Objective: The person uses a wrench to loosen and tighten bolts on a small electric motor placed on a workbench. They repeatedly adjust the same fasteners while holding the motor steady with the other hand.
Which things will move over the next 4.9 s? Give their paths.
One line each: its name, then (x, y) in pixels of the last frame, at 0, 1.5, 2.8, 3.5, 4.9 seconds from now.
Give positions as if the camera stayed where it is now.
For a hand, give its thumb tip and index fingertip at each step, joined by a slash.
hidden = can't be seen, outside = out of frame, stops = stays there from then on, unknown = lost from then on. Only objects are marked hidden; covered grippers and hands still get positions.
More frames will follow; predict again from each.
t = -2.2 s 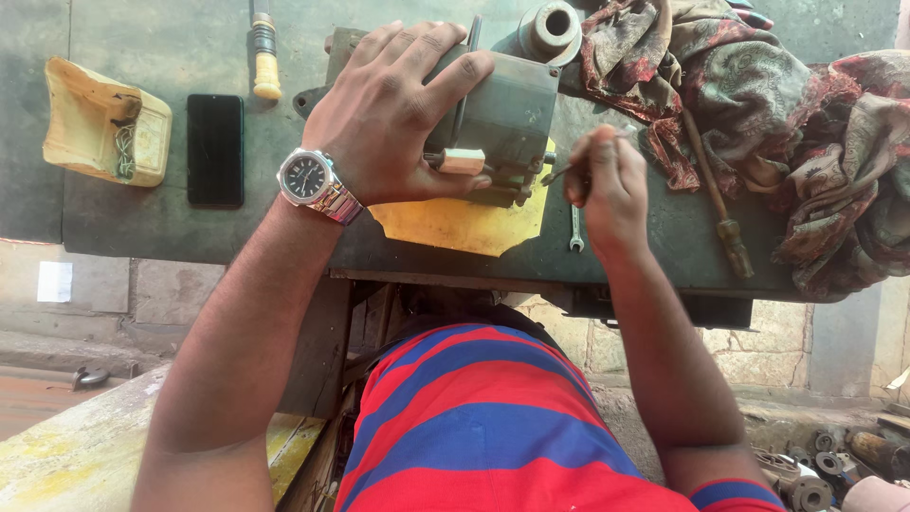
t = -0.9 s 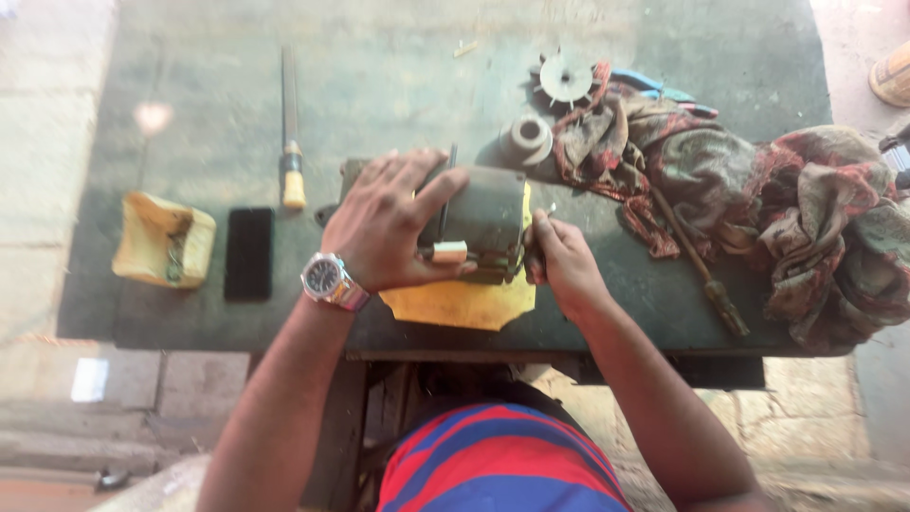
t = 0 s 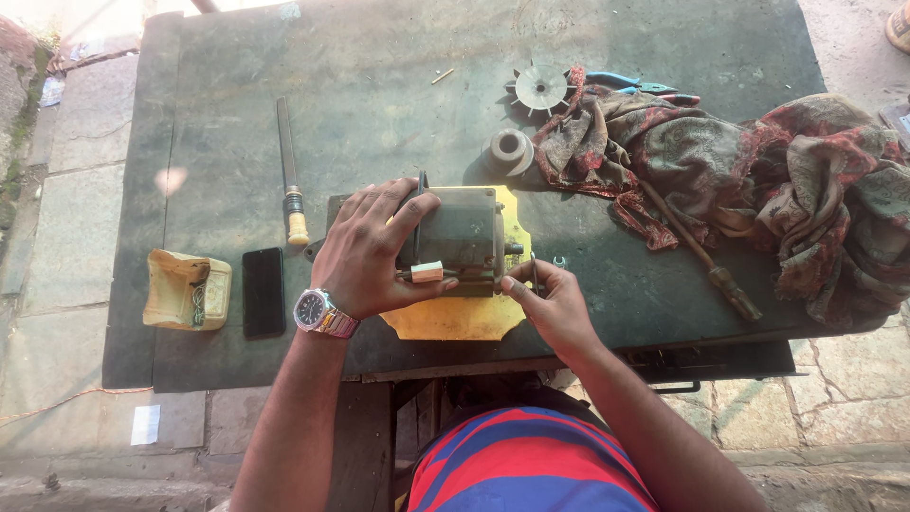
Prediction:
small steel wrench: (535, 274) (545, 274) (538, 278) (558, 274) (502, 177)
left hand: (453, 283)/(430, 197) (459, 293)/(434, 197) (445, 305)/(425, 200) (436, 306)/(420, 202) (434, 294)/(419, 204)
right hand: (505, 282)/(507, 286) (514, 281)/(515, 281) (523, 284)/(527, 276) (524, 286)/(527, 275) (506, 153)/(488, 155)

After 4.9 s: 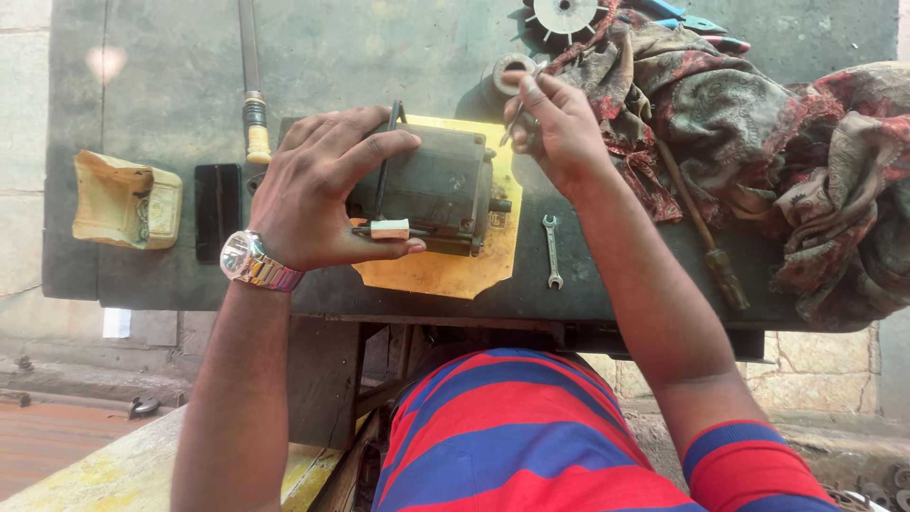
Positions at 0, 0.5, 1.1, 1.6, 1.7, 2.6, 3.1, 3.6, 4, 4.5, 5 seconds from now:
small steel wrench: (518, 110) (495, 117) (505, 103) (534, 133) (539, 138) (529, 146) (530, 147) (524, 150) (531, 161) (533, 147) (536, 135)
left hand: (419, 251)/(411, 139) (422, 249)/(410, 137) (423, 253)/(408, 135) (417, 255)/(403, 140) (418, 254)/(405, 139) (420, 259)/(400, 139) (413, 257)/(402, 139) (415, 264)/(403, 142) (418, 274)/(406, 151) (428, 280)/(414, 160) (422, 273)/(403, 157)
right hand: (527, 79)/(505, 79) (494, 97)/(476, 107) (492, 112)/(503, 106) (536, 167)/(538, 185) (524, 147)/(519, 154) (494, 158)/(496, 149) (499, 154)/(496, 150) (497, 155)/(497, 162) (500, 160)/(495, 159) (509, 162)/(512, 146) (513, 150)/(511, 147)

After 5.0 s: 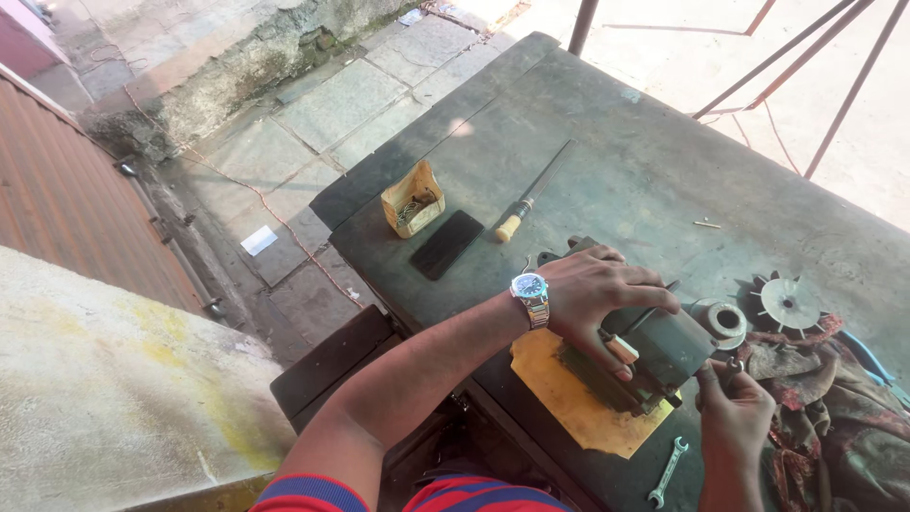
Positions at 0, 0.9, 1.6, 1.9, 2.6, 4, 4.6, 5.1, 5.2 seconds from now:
small steel wrench: (731, 370) (727, 382) (718, 381) (709, 371) (722, 373) (732, 479) (675, 423) stops
left hand: (624, 384)/(675, 308) (622, 387)/(675, 308) (624, 379)/(679, 303) (625, 377)/(682, 300) (621, 377)/(684, 300) (610, 376)/(673, 306) (617, 362)/(668, 302) (613, 356)/(667, 300) (619, 354)/(674, 300)
right hand: (704, 364)/(701, 362) (705, 369)/(704, 361) (697, 362)/(691, 363) (699, 357)/(686, 357) (700, 358)/(695, 356) (716, 472)/(729, 472) (687, 432)/(678, 421) (667, 425)/(665, 409) (640, 422)/(632, 411)

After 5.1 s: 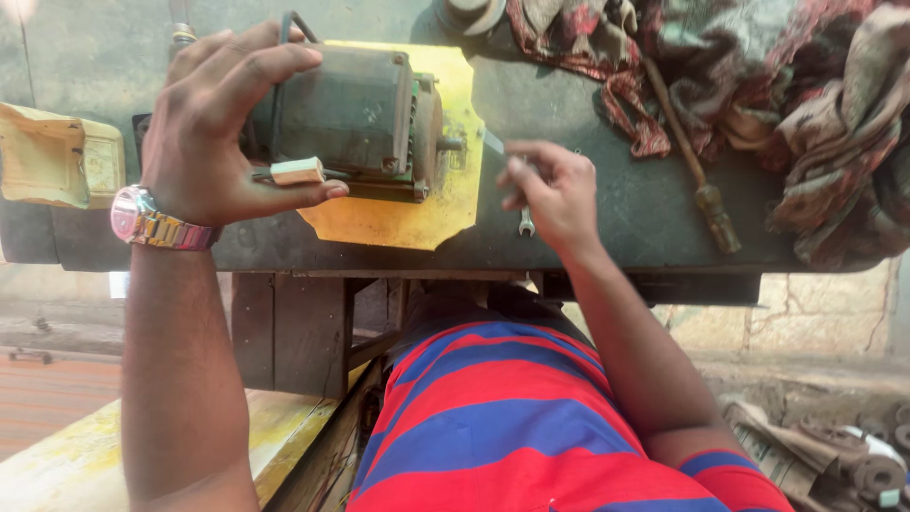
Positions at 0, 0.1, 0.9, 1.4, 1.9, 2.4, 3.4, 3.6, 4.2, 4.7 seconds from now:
small steel wrench: (509, 156) (508, 155) (500, 144) (487, 163) (594, 169) (575, 261) (496, 194) (511, 172) (553, 173) (586, 174)
left hand: (343, 185)/(303, 66) (343, 178)/(306, 58) (340, 186)/(301, 58) (340, 187)/(302, 55) (347, 192)/(315, 50) (352, 183)/(323, 39) (348, 195)/(335, 71) (331, 165)/(288, 59) (319, 422)/(316, 422) (279, 347)/(272, 370)
right hand: (503, 163)/(494, 147) (482, 183)/(472, 177) (498, 176)/(487, 198) (486, 178)/(477, 157) (599, 188)/(595, 167) (575, 274)/(581, 252) (498, 188)/(491, 171) (516, 186)/(511, 167) unknown

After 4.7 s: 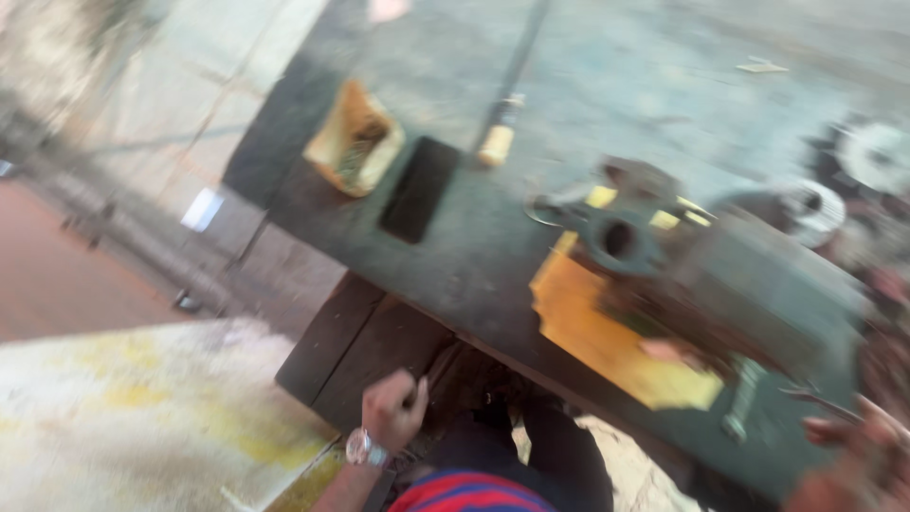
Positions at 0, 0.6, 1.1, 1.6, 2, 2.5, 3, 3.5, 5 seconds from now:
small steel wrench: (832, 407) (806, 345) (831, 340) (885, 408) (850, 366) (828, 354) (844, 398) (767, 391) (764, 365)
left hand: (424, 384)/(407, 403) outside (908, 348)/outside outside outside outside outside outside outside
right hand: (845, 421)/(835, 418) (854, 326)/(845, 296) (846, 319)/(824, 311) (899, 379)/(881, 376) (851, 365)/(832, 378) (840, 365)/(812, 372) (848, 397)/(825, 407) (756, 407)/(760, 426) (745, 396)/(747, 406)

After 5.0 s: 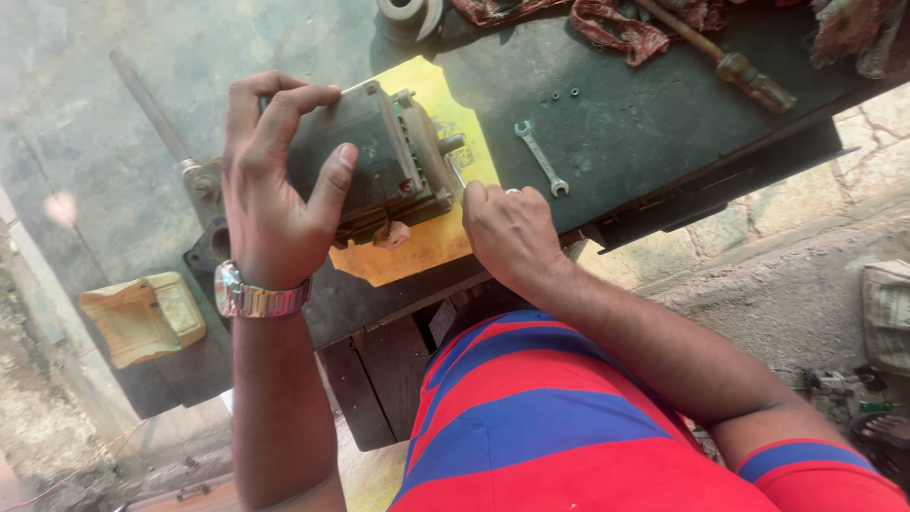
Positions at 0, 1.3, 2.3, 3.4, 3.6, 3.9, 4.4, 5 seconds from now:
small steel wrench: (459, 176) (489, 178) (453, 177) (445, 163) (455, 184) (451, 161) (450, 178) (456, 183)
left hand: (351, 150)/(329, 103) (325, 148)/(320, 105) (321, 159)/(314, 110) (326, 156)/(312, 118) (321, 161)/(310, 118) (320, 158)/(304, 123) (315, 163)/(307, 122) (304, 162)/(295, 122)
right hand: (475, 206)/(481, 211) (495, 195)/(519, 209) (458, 189)/(484, 210) (457, 168)/(487, 186) (461, 202)/(492, 221) (461, 165)/(494, 181) (464, 205)/(485, 222) (462, 180)/(483, 196)

